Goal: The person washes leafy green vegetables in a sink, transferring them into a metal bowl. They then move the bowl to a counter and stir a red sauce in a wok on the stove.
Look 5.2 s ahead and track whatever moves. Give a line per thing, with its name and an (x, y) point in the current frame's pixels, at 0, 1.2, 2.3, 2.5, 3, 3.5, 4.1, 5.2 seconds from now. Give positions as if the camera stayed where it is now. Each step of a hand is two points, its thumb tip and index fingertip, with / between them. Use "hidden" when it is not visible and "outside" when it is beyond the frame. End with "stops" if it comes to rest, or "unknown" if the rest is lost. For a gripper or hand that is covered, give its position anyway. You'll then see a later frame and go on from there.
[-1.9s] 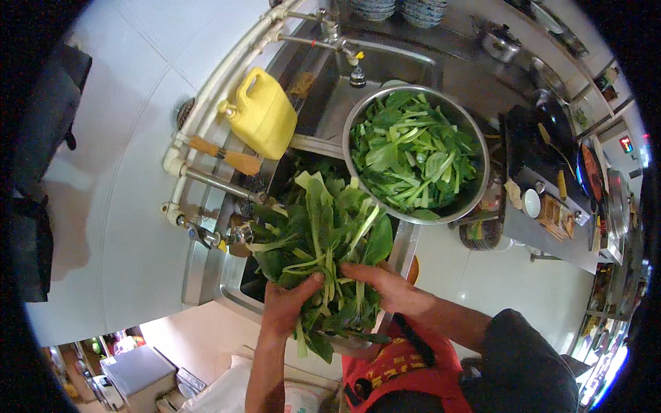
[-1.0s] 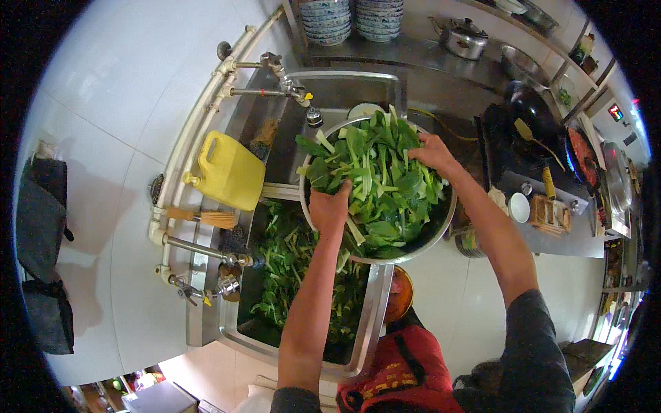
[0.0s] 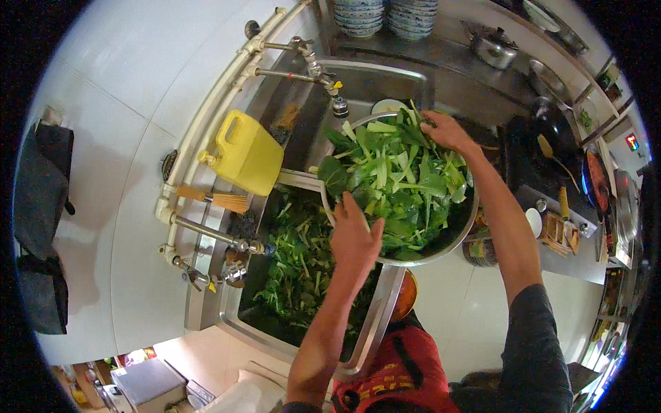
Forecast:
bunch of leafy greens: hidden hidden (322, 297) (322, 297) (320, 282) (320, 286) (307, 289) (405, 145)
left hand: (381, 221)/(344, 195) (319, 310)/(304, 313) (314, 293)/(303, 292) (293, 287)/(287, 282) (320, 287)/(305, 282) (329, 295)/(308, 288) (318, 306)/(299, 301) (412, 136)/(375, 138)
right hand: (429, 126)/(422, 110) (343, 288)/(356, 266) (330, 280)/(341, 272) (334, 271)/(353, 262) (326, 279)/(339, 273) (333, 287)/(330, 288) (318, 294)/(317, 289) (428, 154)/(427, 138)

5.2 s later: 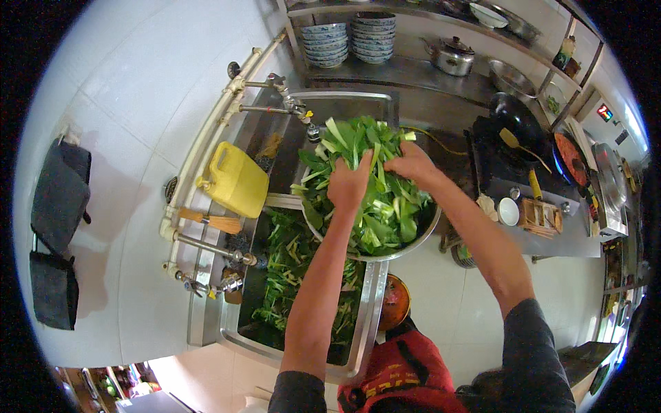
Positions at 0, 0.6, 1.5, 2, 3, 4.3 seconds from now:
large steel basin of greens: (372, 196) (372, 196) (372, 196) (372, 196) (372, 196) (452, 303)
bunch of leafy greens: (367, 160) (371, 179) (368, 180) hidden hidden hidden
left hand: (370, 151)/(342, 158) (356, 160)/(329, 167) (365, 182)/(360, 158) (362, 178)/(361, 154) (323, 244)/(322, 242) (409, 347)/(402, 331)
right hand: (385, 164)/(385, 151) (391, 203)/(400, 180) (384, 199)/(392, 176) (381, 206)/(387, 175) (429, 220)/(423, 217) (487, 343)/(487, 333)

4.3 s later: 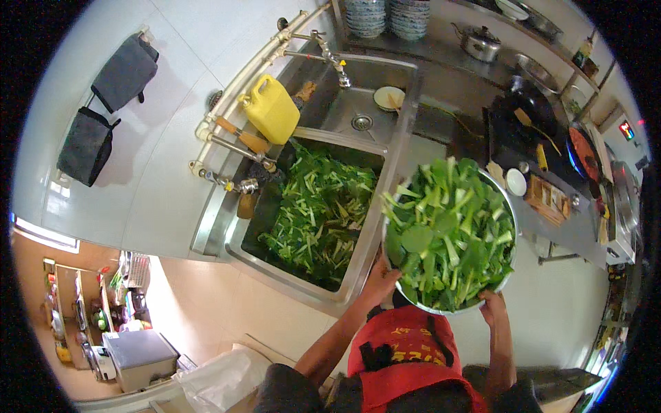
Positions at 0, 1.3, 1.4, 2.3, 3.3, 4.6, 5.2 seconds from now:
large steel basin of greens: (449, 237) (560, 293) (556, 285) (542, 242) (551, 238) stops
left hand: (401, 269)/(397, 253) (535, 283)/(537, 277) (530, 277)/(531, 272) (509, 233)/(509, 230) (509, 250)/(509, 242) (522, 282)/(519, 278) (526, 291)/(525, 285)
right hand: (481, 295)/(482, 285) (535, 333)/(534, 330) (532, 327)/(530, 325) (536, 261)/(536, 257) (528, 297)/(526, 297) (608, 340)/(613, 339) unknown

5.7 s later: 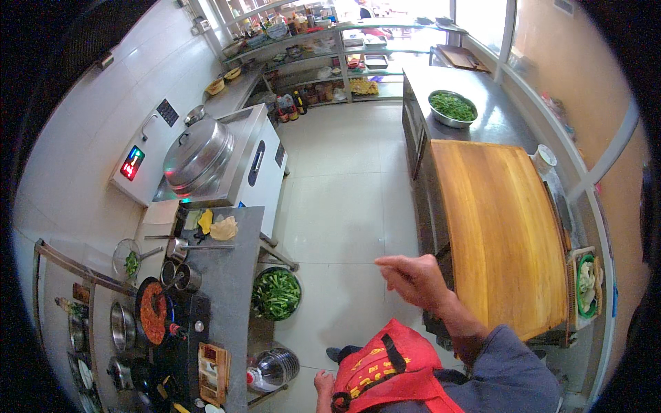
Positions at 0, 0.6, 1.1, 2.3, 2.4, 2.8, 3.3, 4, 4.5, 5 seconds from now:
left hand: (330, 375)/(323, 369) (334, 375)/(327, 371) (334, 376)/(326, 372) (335, 377)/(325, 375) (334, 377)/(324, 374) (334, 380)/(323, 376) (355, 405)/(345, 404) outside outside outside
right hand: (384, 274)/(379, 264) (368, 293)/(365, 286) (366, 304)/(360, 297) (358, 320)/(352, 313) (357, 321)/(350, 314) (359, 322)/(352, 316) (350, 370)/(339, 366) outside outside outside

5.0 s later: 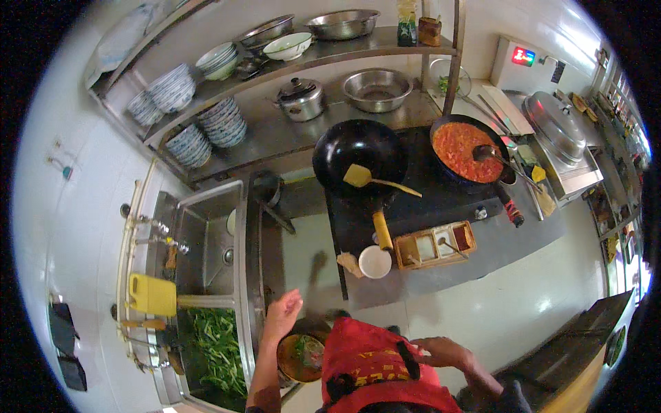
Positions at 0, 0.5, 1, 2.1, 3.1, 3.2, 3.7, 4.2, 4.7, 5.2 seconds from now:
empty steel basin: (377, 90) (377, 90) (376, 93) (365, 92) (215, 318) (220, 343) (192, 311) (190, 296) (232, 323) (233, 322)
left hand: (300, 303)/(297, 292) (319, 130)/(320, 126) (363, 110)/(361, 104) (354, 110)/(347, 110) (241, 369)/(237, 368) (249, 391)/(244, 388) (186, 351)/(191, 338) (199, 335)/(197, 328) (279, 365)/(275, 361) (266, 357)/(265, 357)
right hand: (414, 362)/(411, 343) (398, 332)/(400, 327) (405, 355)/(402, 356) (393, 327)/(391, 325) (379, 391)/(371, 377) (370, 400)/(362, 387) outside (333, 371)/(329, 356) (261, 341)/(265, 339) (272, 335)/(272, 335)

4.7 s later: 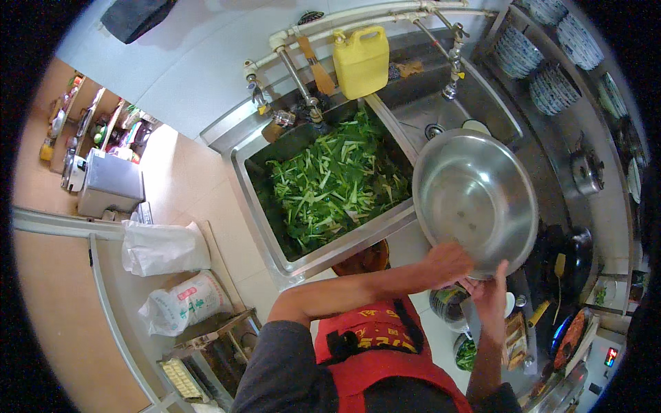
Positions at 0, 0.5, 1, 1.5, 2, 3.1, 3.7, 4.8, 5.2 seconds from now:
empty steel basin: (475, 203) (435, 181) (436, 176) (447, 174) stops
bunch of leafy greens: hidden hidden hidden hidden hidden hidden hidden (321, 177) (330, 159)
left hand: (464, 278)/(462, 270) (426, 240)/(425, 237) (425, 241)/(430, 222) (307, 186)/(293, 177) (332, 167)/(325, 154) (335, 194)/(332, 189) (319, 168)/(317, 167) (320, 172)/(320, 168) (328, 153)/(330, 151)
right hand: (504, 263)/(484, 252) (446, 232)/(443, 230) (454, 226)/(438, 226) (348, 202)/(357, 195) (381, 157)/(398, 157) (341, 183)/(360, 184) (341, 171)/(360, 187) (333, 175)/(326, 180) (331, 170)/(337, 167)

